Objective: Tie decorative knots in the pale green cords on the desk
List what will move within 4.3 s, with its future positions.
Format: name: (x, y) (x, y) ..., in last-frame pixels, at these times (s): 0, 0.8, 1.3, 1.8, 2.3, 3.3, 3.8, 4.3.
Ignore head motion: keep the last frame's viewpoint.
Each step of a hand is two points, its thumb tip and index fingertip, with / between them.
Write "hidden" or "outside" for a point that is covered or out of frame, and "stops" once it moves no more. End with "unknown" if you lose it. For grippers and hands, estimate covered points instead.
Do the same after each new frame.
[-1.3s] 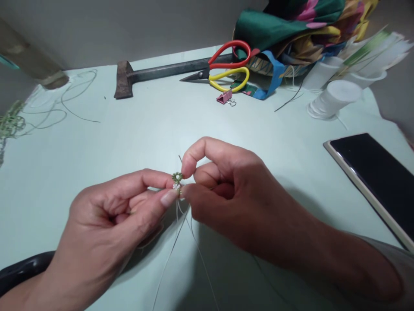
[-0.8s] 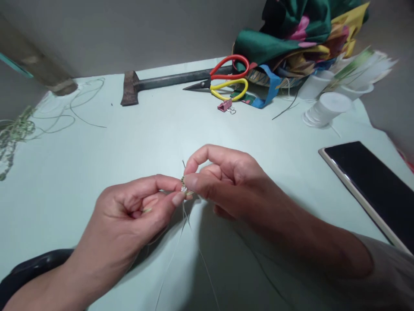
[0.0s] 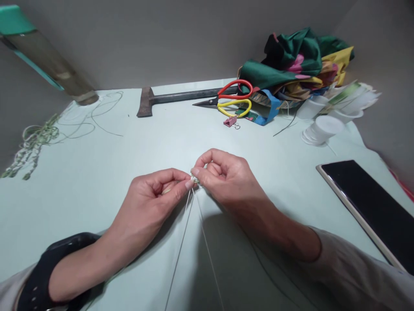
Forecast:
pale green knotted cords: (194, 184) (193, 185) (194, 185) (195, 186) (194, 191) (191, 230) (197, 301) (204, 293)
left hand: (197, 179)/(194, 193) (193, 177)/(187, 194) (185, 191)/(185, 202) (190, 197)/(183, 190) (187, 206)/(182, 191) (193, 278)/(182, 290) outside outside/(204, 277)
right hand: (191, 169)/(197, 177) (195, 177)/(193, 182) (212, 190)/(199, 192) (206, 204)/(206, 194) (210, 211)/(213, 192) (195, 257)/(205, 261) unknown

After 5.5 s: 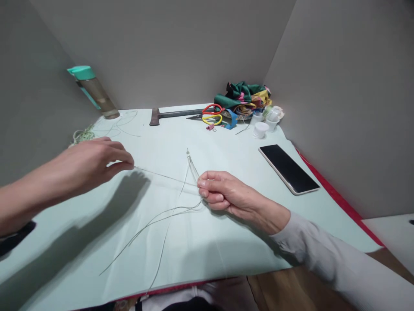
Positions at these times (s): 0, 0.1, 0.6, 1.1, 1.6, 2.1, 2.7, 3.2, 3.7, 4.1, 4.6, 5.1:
pale green knotted cords: (195, 181) (194, 181) (193, 180) (192, 178) (193, 176) (194, 178) (193, 176) (192, 178) (190, 178) stops
left hand: (131, 161)/(132, 169) (142, 164)/(147, 170) (196, 178)/(193, 181) (190, 175)/(193, 176) (189, 180)/(193, 177) (189, 184)/(192, 176) (191, 181)/(188, 193) (185, 180)/(185, 190) (180, 181)/(186, 188) (180, 180)/(186, 188) (183, 180)/(187, 190) (179, 182)/(189, 184)
right hand: (196, 187)/(206, 188) (194, 187)/(204, 188) (189, 184)/(200, 187) (190, 177)/(197, 183) (189, 179)/(201, 184) (191, 178)/(204, 184) (191, 176)/(199, 181) (208, 177)/(206, 173) (246, 142)/(246, 151) (192, 179)/(193, 174) (189, 179)/(187, 188) (205, 184)/(196, 193)

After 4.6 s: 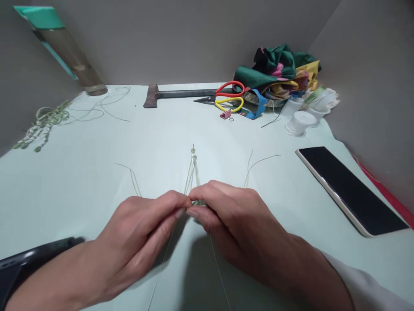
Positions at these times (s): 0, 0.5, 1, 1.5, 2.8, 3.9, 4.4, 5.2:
left hand: (181, 210)/(187, 223) (174, 208)/(191, 210) (176, 204)/(193, 216) (188, 208)/(193, 216) (177, 201)/(193, 208) (173, 200)/(188, 212) unknown
right hand: (193, 204)/(188, 214) (218, 209)/(202, 224) (215, 209)/(193, 219) (208, 205)/(202, 226) (204, 196)/(190, 208) (187, 200)/(191, 210) (188, 196)/(192, 207) (192, 200)/(194, 213)

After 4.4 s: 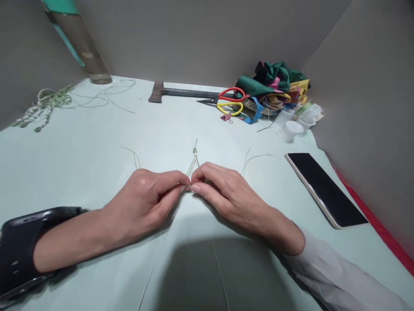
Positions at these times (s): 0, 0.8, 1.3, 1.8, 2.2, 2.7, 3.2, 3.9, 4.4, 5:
right hand: (190, 183)/(193, 193) (192, 188)/(193, 200) (193, 181)/(193, 191) (192, 181)/(191, 191) (192, 181)/(190, 190) (191, 188)/(187, 197) (193, 186)/(193, 197) (196, 179)/(195, 190) stops

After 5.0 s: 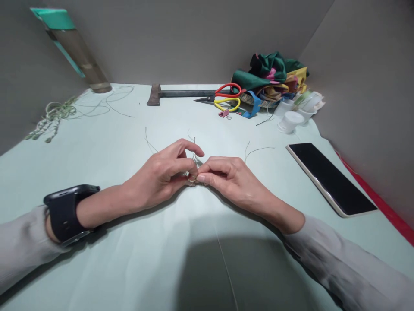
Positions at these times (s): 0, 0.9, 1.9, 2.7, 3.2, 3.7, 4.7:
pale green knotted cords: (193, 179) (196, 175) (190, 182) (194, 176) (194, 178) (191, 176) (195, 168)
left hand: (193, 169)/(189, 184) (194, 166)/(199, 175) (105, 206)/(110, 206) (189, 176)/(189, 186) (186, 178)/(188, 191) unknown
right hand: (198, 175)/(196, 186) (196, 178)/(197, 190) (196, 181)/(194, 192) (197, 177)/(190, 183) (202, 176)/(197, 186) (202, 183)/(201, 194) (208, 185)/(214, 194)

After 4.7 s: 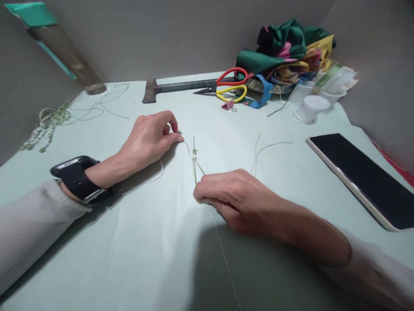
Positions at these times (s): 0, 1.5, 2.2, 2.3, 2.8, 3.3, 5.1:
left hand: (180, 132)/(176, 136) (108, 233)/(113, 242) (172, 153)/(166, 155) (170, 147)/(164, 152) (162, 164)/(157, 167) (158, 156)/(148, 164) (197, 197)/(188, 219)
right hand: (212, 194)/(218, 206) (190, 207)/(197, 204) (204, 196)/(206, 207) (204, 196)/(207, 208) (205, 196)/(206, 209) (205, 196)/(206, 209) (206, 194)/(199, 202)

